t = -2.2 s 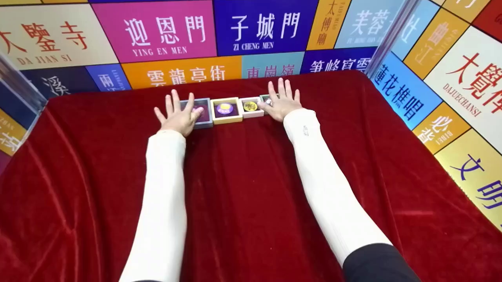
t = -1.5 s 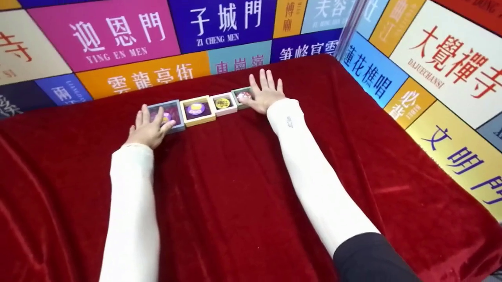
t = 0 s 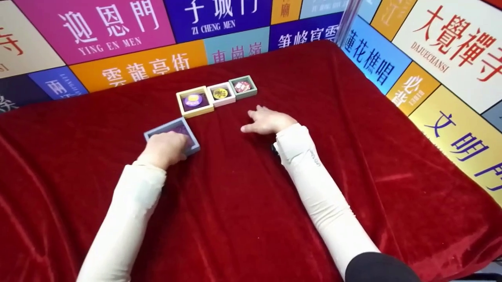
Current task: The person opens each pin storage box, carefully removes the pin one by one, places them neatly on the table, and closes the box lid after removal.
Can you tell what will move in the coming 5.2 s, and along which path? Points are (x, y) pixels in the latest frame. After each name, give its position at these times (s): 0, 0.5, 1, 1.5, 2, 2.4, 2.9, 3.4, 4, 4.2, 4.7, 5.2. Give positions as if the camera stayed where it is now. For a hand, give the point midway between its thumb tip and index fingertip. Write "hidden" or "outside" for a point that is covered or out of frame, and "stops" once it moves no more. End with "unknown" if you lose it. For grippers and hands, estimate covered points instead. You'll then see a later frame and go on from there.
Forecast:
blue-gray hinged display box: (172, 139) (221, 122) (234, 112) (237, 114) (238, 113) (240, 113) stops
left hand: (190, 150) (228, 136) (248, 128) (251, 125) (249, 117) (250, 107) stops
right hand: (251, 117) (254, 120) (253, 122) (251, 98) (243, 97) (243, 99) (244, 99) (246, 102) (243, 98) (243, 98) (245, 96) (247, 95)

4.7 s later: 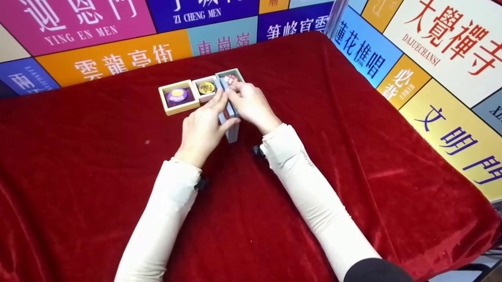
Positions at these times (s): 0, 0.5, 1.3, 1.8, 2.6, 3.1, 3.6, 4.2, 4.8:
blue-gray hinged display box: (228, 110) (229, 111) (234, 112) (237, 110) (241, 111) (245, 112) (245, 116) (245, 116) (241, 117)
right hand: (232, 91) (235, 89) (245, 88) (250, 88) (262, 92) (268, 98) (271, 108) (264, 109) (242, 116)

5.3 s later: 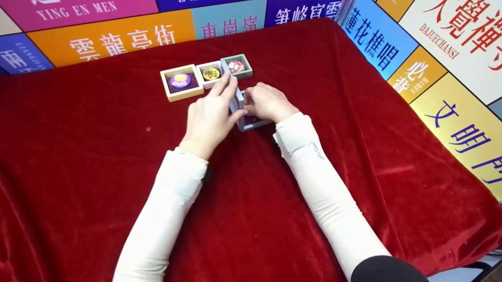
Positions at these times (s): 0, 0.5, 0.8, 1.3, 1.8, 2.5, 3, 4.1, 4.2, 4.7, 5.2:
purple and yellow round pin: (250, 113) (250, 105) (251, 102) (254, 99) (261, 95) (277, 87) (301, 79) (312, 80) (311, 80) (308, 85) hidden
right hand: (252, 105) (253, 108) (253, 104) (257, 99) (265, 95) (282, 87) (307, 80) (315, 79) (315, 80) (312, 86) (291, 78)

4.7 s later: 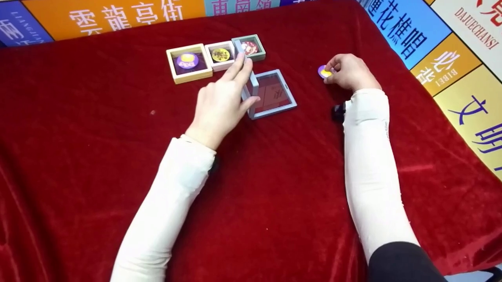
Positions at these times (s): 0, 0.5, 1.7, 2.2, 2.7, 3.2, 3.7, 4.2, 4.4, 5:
blue-gray hinged display box: (265, 92) (265, 91) (261, 91) (250, 87) (248, 83) (249, 82) (247, 82) (242, 83) (232, 84) (211, 88)
left hand: (261, 75) (261, 75) (257, 74) (226, 70) (236, 79) (246, 117) (248, 118) (242, 118) (232, 117) (237, 111)
right hand: (329, 73) (308, 64) (276, 90) (280, 100) (280, 109) (281, 108) (282, 99) (281, 101) (281, 102) (282, 105)

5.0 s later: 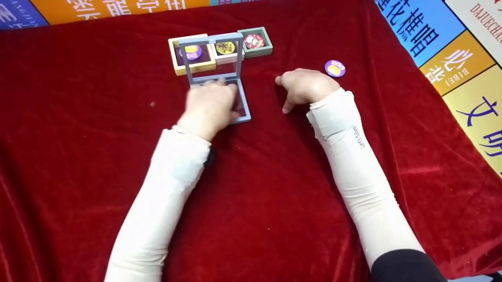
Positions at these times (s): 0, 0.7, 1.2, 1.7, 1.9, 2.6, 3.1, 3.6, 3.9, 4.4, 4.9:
blue-gray hinged display box: (215, 80) (211, 81) (184, 84) (156, 84) (143, 86) (109, 90) stops
yellow display box with purple pin: (192, 54) (192, 54) (192, 54) (192, 54) (192, 54) (192, 54) (192, 54) (189, 58) (189, 67) (205, 109) (234, 140)
left hand: (241, 105) (251, 113) (225, 101) (194, 99) (179, 96) (155, 89) (199, 77) (202, 80) (195, 91) (202, 119) (246, 142)

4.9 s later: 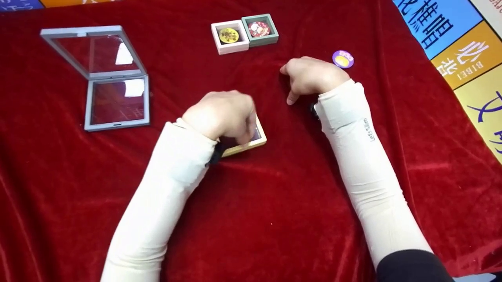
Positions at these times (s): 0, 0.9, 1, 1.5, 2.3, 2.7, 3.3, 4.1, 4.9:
yellow display box with purple pin: (238, 133) (218, 126) (217, 126) (217, 128) (226, 126) (245, 122) (246, 122) (257, 118) (247, 121)
left hand: (250, 135) (230, 108) (228, 107) (223, 104) (241, 129) (259, 125) (264, 126) (271, 117) (260, 113)
right hand: (290, 87) (290, 87) (290, 88) (290, 89) (289, 88) (290, 89) (276, 102) (286, 103) (265, 96)

